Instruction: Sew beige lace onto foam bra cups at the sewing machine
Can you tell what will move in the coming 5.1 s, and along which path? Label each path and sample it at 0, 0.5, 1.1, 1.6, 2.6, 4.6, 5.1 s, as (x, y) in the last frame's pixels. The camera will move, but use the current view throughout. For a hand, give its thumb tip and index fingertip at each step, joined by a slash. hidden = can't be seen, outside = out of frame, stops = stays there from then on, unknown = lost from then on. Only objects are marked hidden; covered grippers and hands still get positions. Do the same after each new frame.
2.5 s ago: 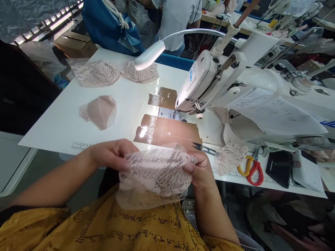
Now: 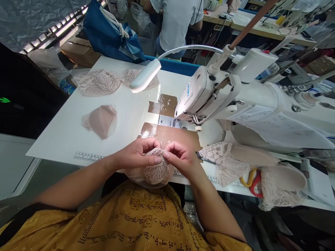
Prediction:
beige foam bra cup with lace: (155, 168) (149, 150) (154, 130) (156, 134) (157, 124) (140, 125) (104, 122)
beige foam bra cup with lace: (101, 121) (101, 121) (101, 121) (101, 121) (101, 121) (174, 165) (145, 159)
left hand: (162, 160)/(157, 156) (148, 129)/(146, 131) (175, 140)/(169, 144) (172, 132)/(174, 131) (169, 126)/(174, 120) (143, 136)/(144, 130) (128, 182)/(139, 147)
right hand: (162, 152)/(166, 158) (175, 146)/(173, 146) (178, 137)/(170, 136) (178, 136)/(171, 134) (178, 135)/(171, 128) (184, 163)/(180, 159) (151, 188)/(149, 190)

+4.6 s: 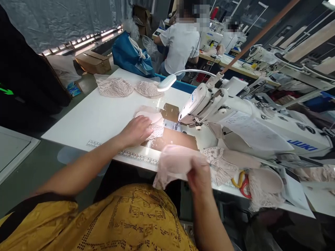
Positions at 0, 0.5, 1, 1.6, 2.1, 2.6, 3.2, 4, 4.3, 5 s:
beige foam bra cup with lace: (150, 123) (117, 117) stops
beige foam bra cup with lace: (175, 163) (148, 157) (150, 155) (155, 171) (155, 160) (164, 162) (152, 167) (159, 163) (131, 121) (154, 132)
left hand: (154, 131)/(153, 127) (139, 167)/(149, 139) (139, 144)/(153, 143) (146, 168)/(157, 154) (144, 151)/(148, 148) (148, 181)/(140, 187) (161, 160)/(159, 158) (171, 137)/(167, 142) (143, 102)/(142, 106) (174, 140)/(168, 141)
right hand: (188, 154)/(183, 153) (158, 174)/(157, 175) (163, 154)/(166, 158) (163, 157)/(167, 158) (180, 150)/(174, 154) (186, 145)/(184, 147) (165, 151)/(166, 156) (173, 139)/(175, 142) (192, 140)/(189, 140) (178, 140)/(172, 136)

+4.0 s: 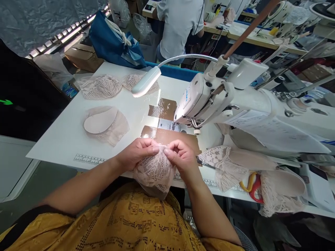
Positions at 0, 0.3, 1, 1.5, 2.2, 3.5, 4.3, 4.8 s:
beige foam bra cup with lace: (155, 171) (125, 123) (153, 132) (155, 133) (157, 124) (158, 152) (151, 136) (149, 137)
left hand: (161, 148)/(158, 153) (125, 107)/(125, 112) (170, 144)/(164, 144) (170, 135)/(170, 134) (169, 130)/(174, 126) (167, 144)/(173, 136) (166, 143)/(168, 137) (165, 140)/(161, 139)
right hand: (165, 150)/(169, 151) (188, 149)/(186, 146) (176, 143)/(168, 138) (177, 141)/(171, 136) (179, 143)/(171, 132) (178, 141)/(172, 134) (181, 141)/(173, 137) (174, 146)/(167, 144)

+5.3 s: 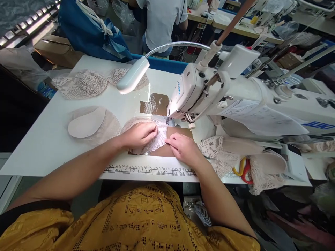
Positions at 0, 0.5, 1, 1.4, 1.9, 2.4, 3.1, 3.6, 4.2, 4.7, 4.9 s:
beige foam bra cup with lace: (145, 135) (144, 135) (144, 134) (144, 135) (145, 135) (145, 132) (147, 121) stops
left hand: (156, 134)/(154, 136) (158, 145)/(163, 145) (156, 143)/(163, 144) (158, 144)/(164, 144) (159, 138)/(165, 134) (157, 134)/(166, 130) (159, 125)/(166, 122) (159, 128)/(168, 126) (158, 124)/(167, 122) (158, 124)/(167, 122) (158, 124)/(161, 120)
right hand: (171, 144)/(164, 143) (172, 152)/(163, 147) (174, 152)/(164, 147) (173, 148)/(165, 144) (174, 147)/(167, 144) (174, 145)/(167, 139) (175, 137)/(167, 131) (174, 134)/(166, 127) stops

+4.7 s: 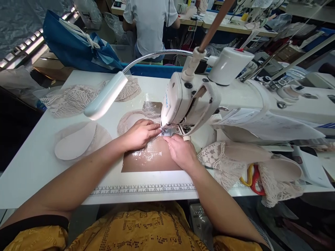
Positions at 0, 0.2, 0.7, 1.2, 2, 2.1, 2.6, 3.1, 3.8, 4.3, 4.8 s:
beige foam bra cup with lace: (139, 128) (140, 130) (146, 154) (145, 151) (145, 144) (145, 143) (144, 136) (143, 134) (141, 131) stops
left hand: (152, 135)/(162, 131) (152, 135)/(156, 129) (157, 147)/(159, 142) (149, 146)/(153, 145) (156, 145)/(162, 138) (155, 145)/(162, 138) (157, 140)/(163, 137) (159, 140)/(163, 135) (157, 148)/(160, 143) stops

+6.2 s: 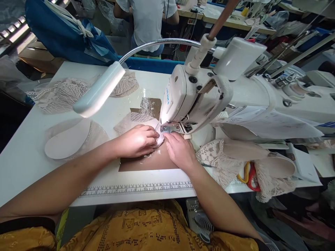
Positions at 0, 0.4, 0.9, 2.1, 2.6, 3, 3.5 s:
beige foam bra cup with lace: (140, 130) (139, 131) (138, 129) (137, 129) (136, 128) (136, 124) (125, 120)
left hand: (156, 150)/(157, 145) (156, 152)/(155, 146) (155, 153)/(157, 147) (156, 142)/(159, 133) (157, 143)/(161, 139) (155, 135)/(159, 130) (145, 124)/(149, 118)
right hand: (168, 142)/(163, 134) (161, 142)/(160, 143) (161, 153)/(155, 150) (168, 141)/(162, 134) (168, 144)/(160, 139) (169, 142)/(160, 134) (167, 142)/(161, 136)

